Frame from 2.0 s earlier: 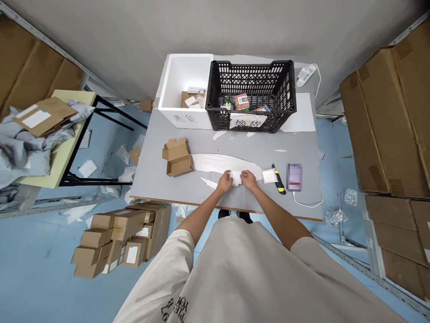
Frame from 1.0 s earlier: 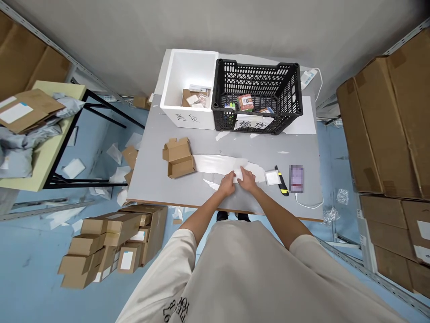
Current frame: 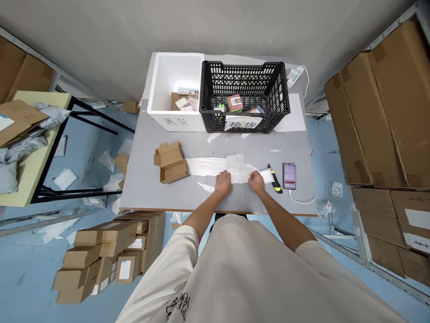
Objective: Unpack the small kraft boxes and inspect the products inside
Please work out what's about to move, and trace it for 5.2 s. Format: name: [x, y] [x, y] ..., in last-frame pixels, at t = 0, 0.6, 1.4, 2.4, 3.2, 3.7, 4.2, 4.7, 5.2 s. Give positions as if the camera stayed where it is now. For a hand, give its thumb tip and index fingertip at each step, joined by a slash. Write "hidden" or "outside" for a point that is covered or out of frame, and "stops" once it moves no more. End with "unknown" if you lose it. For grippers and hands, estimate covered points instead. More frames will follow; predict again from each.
white wrapping paper: [238, 170] [238, 170] [237, 168] [236, 167] [231, 168] [231, 165] [231, 167] [240, 187] [240, 187]
left hand: [230, 183]/[231, 176] [232, 184]/[234, 179] [234, 182]/[233, 179] [229, 185]/[234, 180] [226, 175]/[225, 175] [224, 186]/[226, 172] [225, 189]/[226, 171] [231, 185]/[235, 168] [236, 180]/[238, 173]
right hand: [253, 179]/[250, 175] [244, 184]/[240, 174] [242, 186]/[238, 175] [241, 184]/[237, 175] [237, 174]/[239, 180] [237, 184]/[237, 171] [236, 184]/[236, 172] [241, 184]/[241, 168] [244, 179]/[243, 170]

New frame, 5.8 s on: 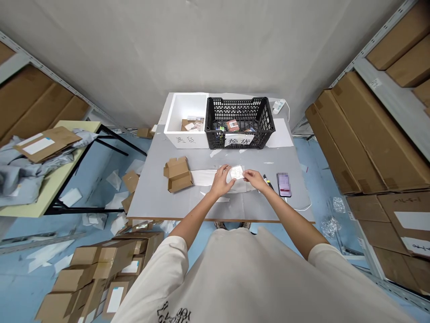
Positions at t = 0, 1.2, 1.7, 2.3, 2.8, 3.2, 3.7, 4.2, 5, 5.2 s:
small clear product case with label: [236, 172] [235, 171] [236, 170] [234, 171] [236, 174] [230, 172] [207, 150] [193, 135] [185, 125] [185, 125]
left hand: [234, 180]/[233, 169] [236, 173]/[236, 171] [232, 172]/[232, 170] [234, 171]/[233, 170] [235, 174]/[232, 173] [229, 176]/[226, 174] [200, 152]/[197, 150] [182, 136]/[181, 133] [191, 147]/[192, 143] [202, 155]/[204, 152]
right hand: [243, 173]/[242, 176] [240, 174]/[238, 173] [240, 172]/[241, 172] [240, 175]/[237, 174] [245, 175]/[245, 174] [239, 173]/[238, 172] [211, 151]/[212, 150] [192, 136]/[194, 133] [200, 144]/[200, 143] [213, 152]/[212, 152]

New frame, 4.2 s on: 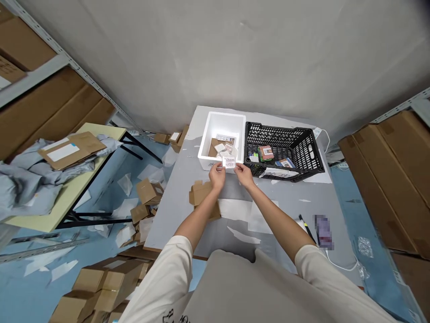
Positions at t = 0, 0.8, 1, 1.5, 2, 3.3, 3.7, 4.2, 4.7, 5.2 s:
white wrapping paper: [263, 218] [263, 218] [263, 218] [260, 215] [257, 218] [257, 215] [222, 204] [211, 212] [211, 209] [205, 210]
small clear product case with label: [228, 162] [221, 150] [221, 150] hidden hidden hidden hidden hidden hidden hidden
left hand: [224, 167]/[222, 163] [231, 181]/[232, 176] [243, 192]/[244, 188] [267, 227]/[269, 224] [260, 232]/[264, 226] [262, 220]/[262, 219] [225, 218]/[227, 217] [205, 222]/[207, 220] [208, 219]/[210, 216] [258, 225]/[262, 219]
right hand: [235, 169]/[235, 164] [244, 180]/[242, 178] [256, 191]/[253, 188] [280, 226]/[277, 224] [278, 232]/[274, 227] [267, 218]/[265, 215] [234, 212]/[231, 208] [213, 216]/[211, 210] [217, 217]/[215, 209] [270, 226]/[267, 217]

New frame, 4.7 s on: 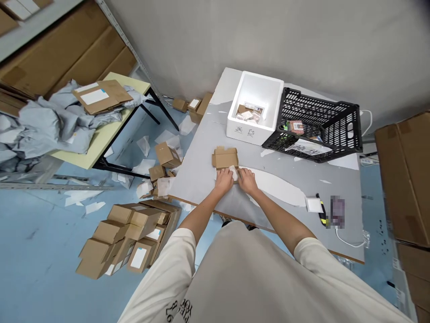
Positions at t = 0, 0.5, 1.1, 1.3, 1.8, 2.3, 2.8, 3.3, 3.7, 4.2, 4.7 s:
white wrapping paper: [314, 205] [314, 205] [315, 204] [313, 203] [300, 199] [298, 206] [295, 204] [290, 199] [293, 198] [297, 202] [295, 201]
left hand: [232, 178]/[233, 176] [280, 190]/[285, 186] [317, 212]/[319, 206] [317, 213]/[317, 203] [305, 200]/[301, 191] [300, 204]/[299, 199] [297, 210]/[301, 198] [292, 205]/[294, 196] [296, 205]/[296, 198] [301, 206]/[296, 199] [301, 206]/[296, 201]
right hand: [240, 178]/[238, 170] [291, 194]/[288, 186] [328, 214]/[325, 206] [327, 212]/[324, 204] [316, 207]/[311, 199] [314, 209]/[309, 202] [300, 210]/[302, 201] [301, 207]/[299, 200] [305, 207]/[303, 203] [311, 209]/[306, 203] [307, 211]/[301, 201]

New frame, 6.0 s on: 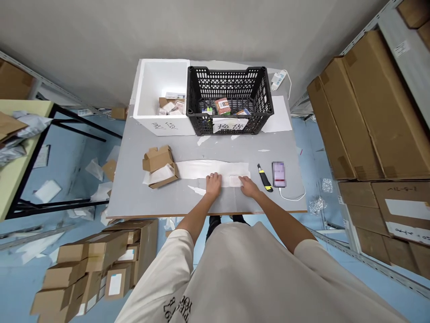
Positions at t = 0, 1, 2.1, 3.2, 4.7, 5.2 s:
small clear product case with red print: hidden hidden [234, 180] [237, 173] [233, 173] [237, 170]
left hand: [220, 185]/[223, 181] [230, 180]/[230, 180] [225, 192]/[227, 175] [231, 178]/[234, 172] [237, 182]/[229, 168] [230, 170]/[232, 170]
right hand: [243, 187]/[239, 177] [241, 180]/[242, 185] [239, 187]/[238, 175] [241, 179]/[240, 169] [238, 173]/[239, 168] [241, 171]/[240, 170]

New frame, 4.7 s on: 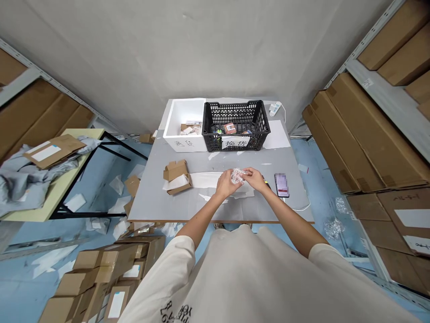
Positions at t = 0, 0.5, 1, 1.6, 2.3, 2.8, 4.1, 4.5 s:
small clear product case with red print: [237, 176] [241, 173] [243, 172] [233, 170] [194, 154] [184, 139] hidden hidden
left hand: [241, 183]/[235, 172] [235, 173]/[237, 173] [244, 178]/[242, 173] [230, 175]/[231, 172] [190, 159]/[190, 156] [180, 142]/[180, 141] [235, 190]/[235, 182] [236, 192]/[238, 183]
right hand: [241, 174]/[242, 172] [243, 173]/[243, 173] [246, 172]/[247, 174] [241, 174]/[242, 172] [197, 157]/[202, 156] [187, 143]/[190, 142] [246, 185]/[244, 180] [248, 191]/[246, 182]

